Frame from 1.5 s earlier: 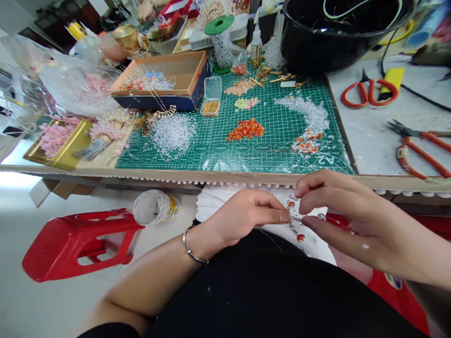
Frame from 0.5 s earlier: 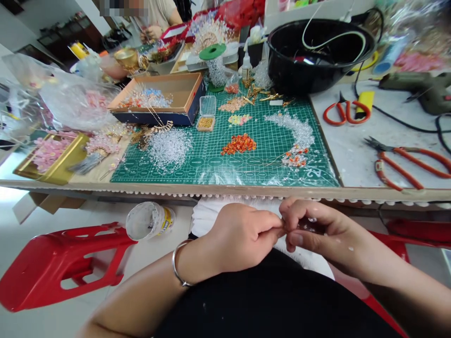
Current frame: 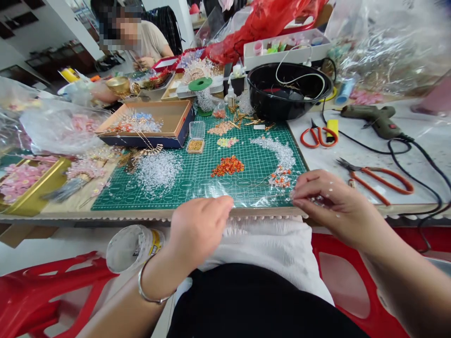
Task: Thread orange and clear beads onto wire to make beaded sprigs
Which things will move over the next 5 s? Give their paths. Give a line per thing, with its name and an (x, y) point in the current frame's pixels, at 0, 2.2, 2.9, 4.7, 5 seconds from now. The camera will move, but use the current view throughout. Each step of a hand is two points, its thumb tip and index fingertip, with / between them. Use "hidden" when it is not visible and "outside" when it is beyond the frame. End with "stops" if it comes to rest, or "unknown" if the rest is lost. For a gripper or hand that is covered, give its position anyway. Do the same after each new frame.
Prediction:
left hand: (225, 205)/(230, 207) (264, 264)/(262, 265) (232, 225)/(232, 232) (210, 143)/(210, 146) (276, 235)/(266, 236)
right hand: (297, 200)/(297, 203) (276, 268)/(291, 289) unknown

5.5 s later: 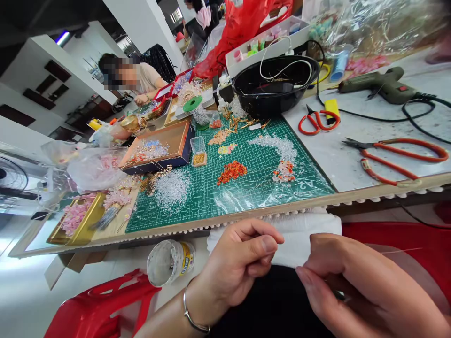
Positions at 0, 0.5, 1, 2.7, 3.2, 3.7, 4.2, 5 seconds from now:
thin gold wire: (290, 268) (286, 264) (284, 245) (281, 264) (270, 220) (303, 255) (303, 240) (268, 238)
left hand: (282, 244)/(278, 243) (283, 249)/(275, 246) (282, 249)/(290, 246) (282, 198)/(280, 208) (267, 177)/(263, 187) (321, 225)/(316, 233) (312, 196)/(306, 206) (259, 165)/(257, 175)
right hand: (300, 268)/(308, 287) (299, 262)/(314, 288) (285, 245)/(283, 254) (307, 336)/outside (319, 316)/(306, 319) outside/(247, 330) (276, 317)/(278, 321) (300, 323)/(291, 318)

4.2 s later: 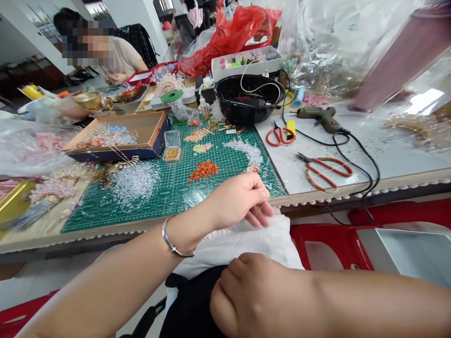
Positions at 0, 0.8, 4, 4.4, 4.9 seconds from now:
thin gold wire: (258, 231) (229, 229) (270, 209) (276, 201) (267, 206)
left hand: (269, 194)/(263, 201) (229, 162)/(226, 171) (269, 204)/(263, 215) (283, 201)/(267, 213) (254, 191)/(266, 176)
right hand: (229, 304)/(230, 308) (247, 300)/(240, 299) (322, 169)/(319, 164) (281, 199)/(271, 195) (275, 194)/(270, 207)

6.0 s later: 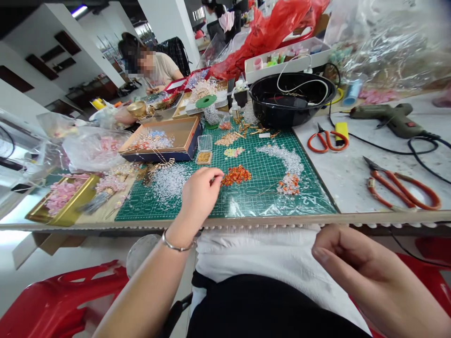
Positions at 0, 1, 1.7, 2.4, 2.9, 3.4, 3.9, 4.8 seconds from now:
left hand: (221, 181)/(227, 181) (313, 260)/(293, 251) (308, 259)/(294, 248) (307, 259)/(292, 247) (310, 262)/(295, 250) (314, 267)/(300, 252) (314, 263)/(307, 255) (313, 273)/(301, 259)
right hand: (311, 246)/(323, 271) (317, 262)/(316, 275) (316, 262)/(321, 279) (319, 262)/(321, 279) (321, 263)/(322, 282) (323, 267)/(325, 286) (319, 264)/(324, 283) (317, 271)/(317, 290)

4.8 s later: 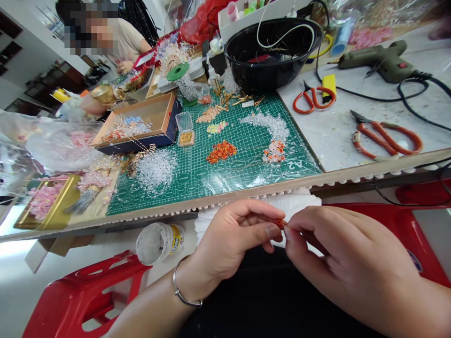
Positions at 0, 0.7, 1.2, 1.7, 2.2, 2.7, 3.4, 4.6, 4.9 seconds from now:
thin gold wire: (286, 225) (276, 231) (271, 216) (277, 216) (283, 216) (291, 215) (288, 217) (292, 223) (290, 223)
clear bead: hidden hidden hidden hidden hidden (280, 207) (281, 212) (282, 217) (281, 217)
left hand: (291, 231)/(281, 220) (270, 233)/(280, 239) (265, 208)/(268, 216) (248, 120)/(252, 128) (258, 134)/(258, 138) (282, 207)/(269, 195) (286, 214)/(289, 210) (289, 219)/(275, 210) (289, 216)/(276, 208)
right hand: (296, 228)/(296, 245) (280, 234)/(288, 248) (274, 214)/(283, 231) (270, 225)/(276, 234) (297, 188)/(308, 209) (297, 213)/(315, 240) (290, 216)/(309, 241) (297, 226)/(315, 248) (297, 225)/(313, 247)

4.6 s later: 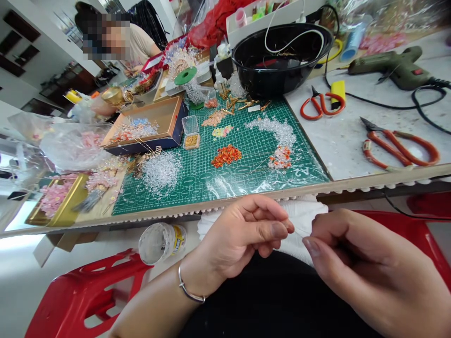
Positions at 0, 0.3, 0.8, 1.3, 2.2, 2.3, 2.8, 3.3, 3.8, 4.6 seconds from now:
thin gold wire: (299, 235) (298, 235) (293, 224) (296, 222) (302, 220) (302, 224) (305, 231) (292, 222) (294, 223) hidden
clear bead: hidden hidden hidden hidden (290, 208) (295, 215) (298, 222) (291, 221) hidden hidden
left hand: (297, 231)/(282, 221) (297, 229)/(282, 219) (292, 226)/(293, 227) (255, 126)/(258, 132) (295, 205)/(283, 217) (299, 210)/(285, 219) (300, 220)/(287, 228) (282, 225)/(293, 227) (247, 123)/(251, 128) (278, 157)/(270, 163)
right hand: (304, 239)/(323, 263) (305, 238)/(321, 262) (295, 223)/(292, 234) (297, 211)/(298, 224) (311, 226)/(329, 248) (311, 229)/(331, 252) (309, 238)/(328, 260) (292, 224)/(287, 230) (301, 223)/(313, 243) (323, 217)/(338, 238)

